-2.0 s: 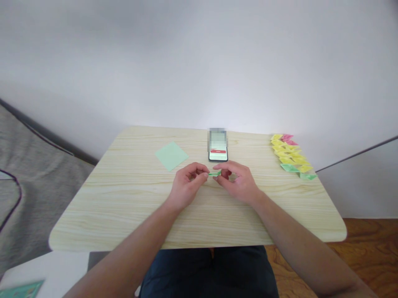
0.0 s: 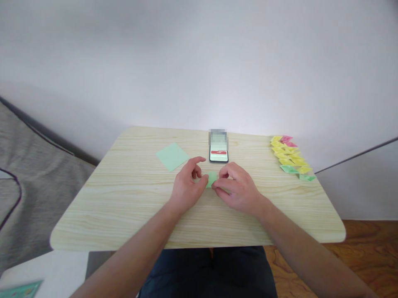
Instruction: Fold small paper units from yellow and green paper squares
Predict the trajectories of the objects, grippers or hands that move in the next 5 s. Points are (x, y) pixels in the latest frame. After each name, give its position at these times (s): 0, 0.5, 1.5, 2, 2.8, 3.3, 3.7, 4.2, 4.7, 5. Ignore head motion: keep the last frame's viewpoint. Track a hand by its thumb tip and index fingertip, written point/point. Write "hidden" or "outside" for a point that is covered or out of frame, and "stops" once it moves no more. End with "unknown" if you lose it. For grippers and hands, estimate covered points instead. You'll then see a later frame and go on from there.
folded green paper: (212, 180) (219, 198) (214, 195) (213, 194) (213, 194) (214, 194) (214, 195) (215, 195) (214, 196) (214, 201)
left hand: (205, 176)/(206, 162) (210, 202)/(217, 204) (206, 210)/(215, 210) (207, 215)/(216, 208) (208, 216)/(218, 207) (207, 217)/(219, 208) (208, 217)/(218, 209) (208, 216)/(217, 210) (208, 217)/(218, 210) (210, 223)/(221, 214)
right hand: (218, 186)/(216, 190) (228, 211)/(223, 212) (221, 199)/(223, 199) (220, 199)/(224, 199) (222, 198)/(223, 195) (219, 200)/(222, 198) (219, 202)/(223, 198) (222, 201)/(223, 197) (230, 198)/(224, 196) (230, 197)/(226, 194)

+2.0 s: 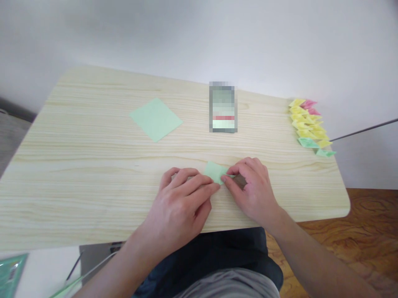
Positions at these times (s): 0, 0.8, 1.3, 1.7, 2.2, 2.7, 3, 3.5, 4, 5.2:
folded green paper: (216, 172) (216, 172) (217, 172) (217, 173) (218, 173) (218, 175) (218, 180) (220, 182) (222, 193) (225, 189)
left hand: (209, 197)/(221, 190) (210, 199)/(223, 189) (209, 200)/(224, 190) (210, 199)/(222, 191) (210, 199)/(222, 191) (210, 199)/(222, 191) (213, 206)/(226, 196) (216, 209)/(229, 199) (213, 212)/(224, 202) (220, 196)/(219, 196)
right hand: (225, 177)/(229, 177) (227, 176)/(229, 173) (223, 180)/(227, 177) (223, 181)/(227, 177) (227, 181)/(227, 175) (237, 176)/(229, 174) (236, 175)/(232, 172) (236, 175)/(232, 174) (230, 184)/(231, 184) (231, 203)/(229, 202)

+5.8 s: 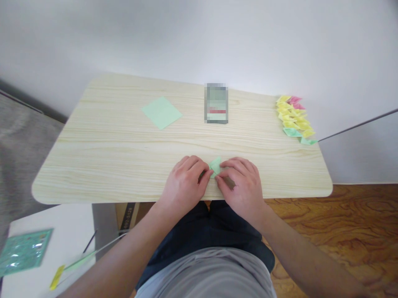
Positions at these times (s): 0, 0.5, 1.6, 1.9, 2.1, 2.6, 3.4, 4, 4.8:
folded green paper: (215, 167) (215, 167) (214, 166) (214, 167) (213, 167) (214, 166) (213, 168) (215, 176) (215, 177)
left hand: (210, 171)/(208, 174) (209, 170)/(208, 175) (208, 173)/(210, 172) (206, 175)/(210, 172) (207, 175)/(211, 172) (207, 176)/(210, 173) (204, 177)/(211, 173) (209, 180)/(214, 175) (210, 184)/(214, 173)
right hand: (219, 177)/(219, 178) (219, 177)/(217, 176) (217, 176)/(214, 172) (217, 177)/(215, 171) (217, 177)/(215, 172) (216, 175)/(215, 172) (224, 178)/(215, 171) (223, 186)/(217, 183) (222, 183)/(219, 179)

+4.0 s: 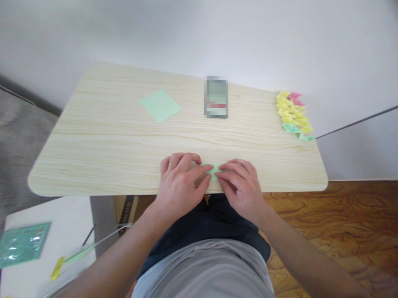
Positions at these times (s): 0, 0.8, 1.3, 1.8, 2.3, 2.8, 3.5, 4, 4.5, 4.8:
left hand: (208, 174)/(213, 169) (209, 178)/(213, 167) (209, 175)/(212, 167) (211, 170)/(211, 168) (211, 174)/(211, 171) (207, 180)/(212, 171) (208, 181)/(213, 171) (207, 178)/(213, 172) (205, 185)/(214, 173) (205, 188)/(213, 176)
right hand: (222, 180)/(217, 177) (221, 177)/(219, 174) (221, 178)/(219, 173) (221, 178)/(219, 173) (221, 177)/(219, 168) (221, 175)/(220, 170) (220, 173)/(220, 173) stops

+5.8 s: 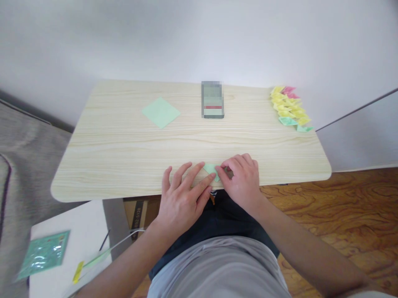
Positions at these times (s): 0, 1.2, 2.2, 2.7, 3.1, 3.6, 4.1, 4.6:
folded green paper: (213, 171) (221, 158) (209, 117) stops
left hand: (208, 190)/(216, 176) (215, 173)/(220, 169) (210, 111)/(208, 116) (207, 107)/(204, 117) (209, 110)/(205, 120) stops
right hand: (219, 168)/(223, 171) (225, 152)/(222, 145) (214, 115)/(217, 124) (218, 118)/(216, 111) (212, 125)/(210, 118) (214, 126)/(213, 115) stops

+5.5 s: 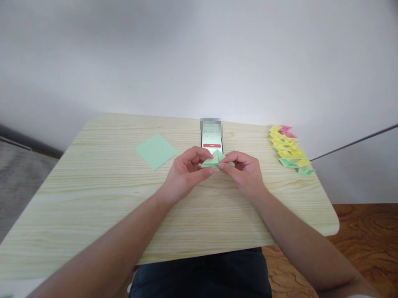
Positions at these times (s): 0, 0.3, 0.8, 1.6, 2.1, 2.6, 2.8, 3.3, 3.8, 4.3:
left hand: (216, 168)/(212, 158) (214, 165)/(210, 164) (213, 164)/(209, 163) (215, 167)/(212, 163) (213, 165)/(212, 164) (212, 162)/(211, 160) (213, 164)/(213, 161) (211, 161)/(211, 159) (208, 156)/(206, 155) (208, 165)/(210, 159)
right hand: (219, 166)/(221, 165) (219, 166)/(220, 161) (223, 161)/(225, 157) (216, 168)/(221, 172) (216, 168)/(221, 176) (220, 163)/(224, 175) (217, 165)/(218, 173) (219, 165)/(219, 174) (222, 160)/(222, 170) (225, 159)/(227, 169)

